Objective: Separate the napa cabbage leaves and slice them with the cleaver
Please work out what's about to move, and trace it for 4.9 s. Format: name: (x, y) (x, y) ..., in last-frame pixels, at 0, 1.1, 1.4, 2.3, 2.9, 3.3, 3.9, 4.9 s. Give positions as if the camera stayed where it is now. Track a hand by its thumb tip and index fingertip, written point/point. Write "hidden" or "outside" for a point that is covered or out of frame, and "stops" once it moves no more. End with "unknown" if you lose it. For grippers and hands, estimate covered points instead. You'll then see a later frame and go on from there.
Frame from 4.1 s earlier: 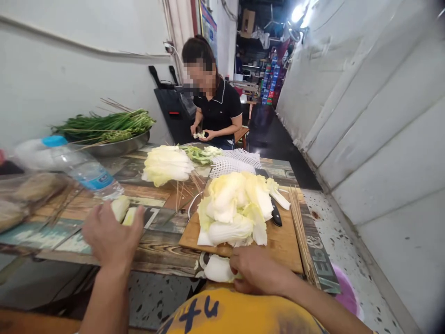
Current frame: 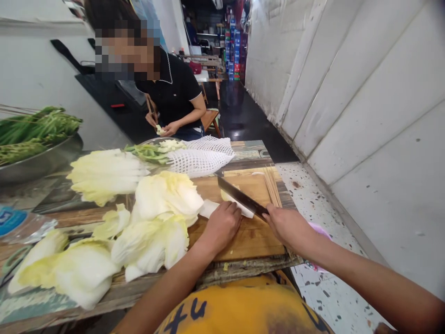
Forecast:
black-handled cleaver: (242, 197) (232, 189) (245, 179) (265, 197) (270, 198) (252, 216) (247, 219) (264, 163)
small napa cabbage leaf: (236, 204) (233, 200) (229, 213) (238, 218) (255, 229) (242, 225) (240, 230) (227, 237)
left hand: (241, 215)/(240, 218) (239, 213)/(240, 210) (228, 222)/(232, 207) (236, 235)/(236, 226) (249, 239)/(256, 231) (244, 238)/(246, 235) (240, 242)/(248, 235) (196, 220)/(206, 212)
right hand: (265, 215)/(269, 217) (253, 203)/(254, 201) (265, 195)/(267, 194) (288, 216)/(292, 222) (294, 218)/(297, 227) (284, 237)/(287, 243) (273, 232)/(280, 238) (276, 184)/(277, 190)

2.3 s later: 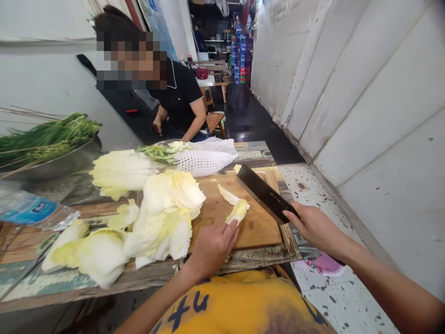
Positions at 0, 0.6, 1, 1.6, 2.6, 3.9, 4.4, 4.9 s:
black-handled cleaver: (264, 193) (269, 194) (252, 211) (247, 214) (263, 161) (269, 178) (278, 177) (282, 180)
small napa cabbage leaf: (238, 212) (254, 223) (241, 218) (239, 222) (225, 226) stops
small napa cabbage leaf: hidden hidden hidden hidden hidden (244, 206) (222, 194) (214, 193)
left hand: (235, 228)/(236, 219) (248, 233)/(255, 225) (243, 231)/(245, 229) (239, 235)/(247, 228) (199, 211)/(208, 205) (238, 199)/(238, 199) (221, 194)/(222, 199) (252, 203)/(251, 206)
right hand: (285, 210)/(289, 217) (291, 213)/(294, 221) (280, 230)/(284, 236) (271, 226)/(278, 232) (274, 180)/(276, 187) (285, 198)/(287, 204) (294, 200)/(296, 208) (295, 203)/(298, 210)

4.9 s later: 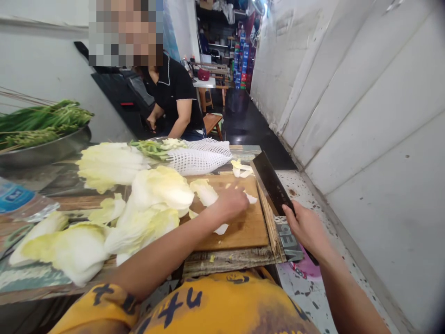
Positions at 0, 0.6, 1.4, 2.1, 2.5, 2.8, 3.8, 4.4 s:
black-handled cleaver: (272, 184) (245, 195) (244, 197) (238, 173) (247, 169) (252, 185) (237, 197) (229, 178)
small napa cabbage leaf: (205, 192) (205, 192) (205, 192) (205, 192) (205, 192) (211, 190) (231, 204) (224, 197)
small napa cabbage leaf: (248, 197) (237, 201) (239, 206) (246, 208) (214, 225) stops
left hand: (242, 205)/(241, 208) (238, 212)/(237, 213) (238, 213)/(237, 212) (240, 213)/(243, 210) (206, 227)/(210, 229) (210, 198)/(211, 201) (230, 213)/(233, 212) (218, 206)/(225, 201)
right hand: (283, 206)/(285, 214) (266, 209)/(269, 214) (264, 208)/(268, 213) (253, 182)/(257, 184) (260, 183)/(262, 187) (265, 201)/(267, 207) (257, 208)/(263, 213) (246, 187)/(250, 187)

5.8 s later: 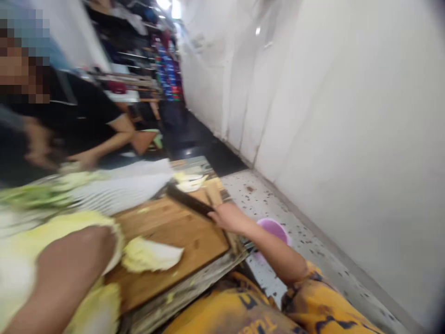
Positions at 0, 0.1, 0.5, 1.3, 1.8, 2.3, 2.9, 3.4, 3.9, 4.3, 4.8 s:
black-handled cleaver: (190, 201) (191, 202) (195, 197) (176, 215) (175, 217) (165, 220) (180, 200) (188, 200) (190, 200) (193, 198) (187, 201)
napa cabbage leaf: hidden hidden (155, 204) (175, 226) (176, 228) (172, 224) (156, 246) (156, 246) (156, 246) (156, 246) hidden
broad napa cabbage leaf: hidden hidden hidden hidden hidden hidden hidden hidden (112, 226) (120, 219) (172, 220)
right hand: (208, 214)/(213, 216) (209, 213)/(213, 216) (210, 209)/(215, 214) (202, 219)/(211, 220) (200, 218)/(208, 219) (194, 220)/(200, 221) (198, 204)/(205, 205) (207, 208)/(213, 213) stops

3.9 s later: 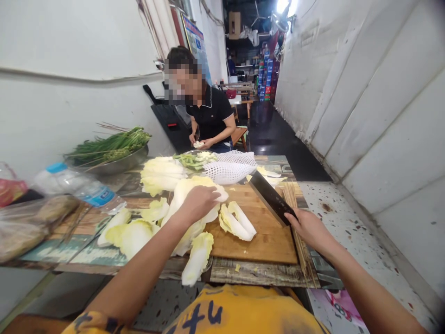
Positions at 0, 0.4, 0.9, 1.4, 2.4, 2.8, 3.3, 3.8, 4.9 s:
black-handled cleaver: (270, 197) (273, 196) (270, 197) (259, 202) (260, 201) (262, 201) (262, 200) (273, 190) (254, 197)
broad napa cabbage leaf: (217, 193) (222, 190) (252, 207) (251, 211) (237, 224) stops
long napa cabbage leaf: (197, 258) (197, 258) (197, 258) (197, 258) (197, 258) (197, 258) (188, 281) hidden hidden
left hand: (217, 199)/(218, 200) (217, 193)/(217, 197) (260, 222)/(257, 222) (256, 221)/(257, 222) (209, 216)/(221, 208) (180, 219)/(193, 197) (187, 263)/(198, 237) unknown
right hand: (286, 213)/(288, 219) (289, 214)/(290, 219) (290, 215)/(294, 220) (279, 216)/(286, 220) (278, 212)/(284, 215) (279, 215)/(285, 219) (280, 216)/(285, 219) (289, 210)/(292, 215) (270, 208)/(276, 213)

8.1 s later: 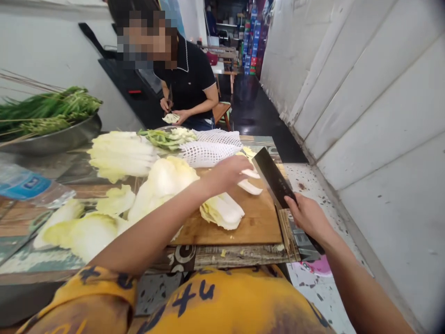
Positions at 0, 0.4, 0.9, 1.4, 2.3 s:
black-handled cleaver: (273, 177) (250, 177) (246, 178) (247, 176) (252, 177)
napa cabbage leaf: (247, 184) (241, 183) (242, 187) (243, 191) (227, 203)
left hand: (249, 181)/(255, 179) (243, 198)/(241, 200) (244, 197)/(243, 198) (238, 194)/(237, 197) (150, 180)/(173, 169)
right hand: (286, 197)/(287, 204) (272, 192)/(278, 197) (265, 190)/(270, 193) (263, 185)/(266, 183) (268, 190)/(273, 194)

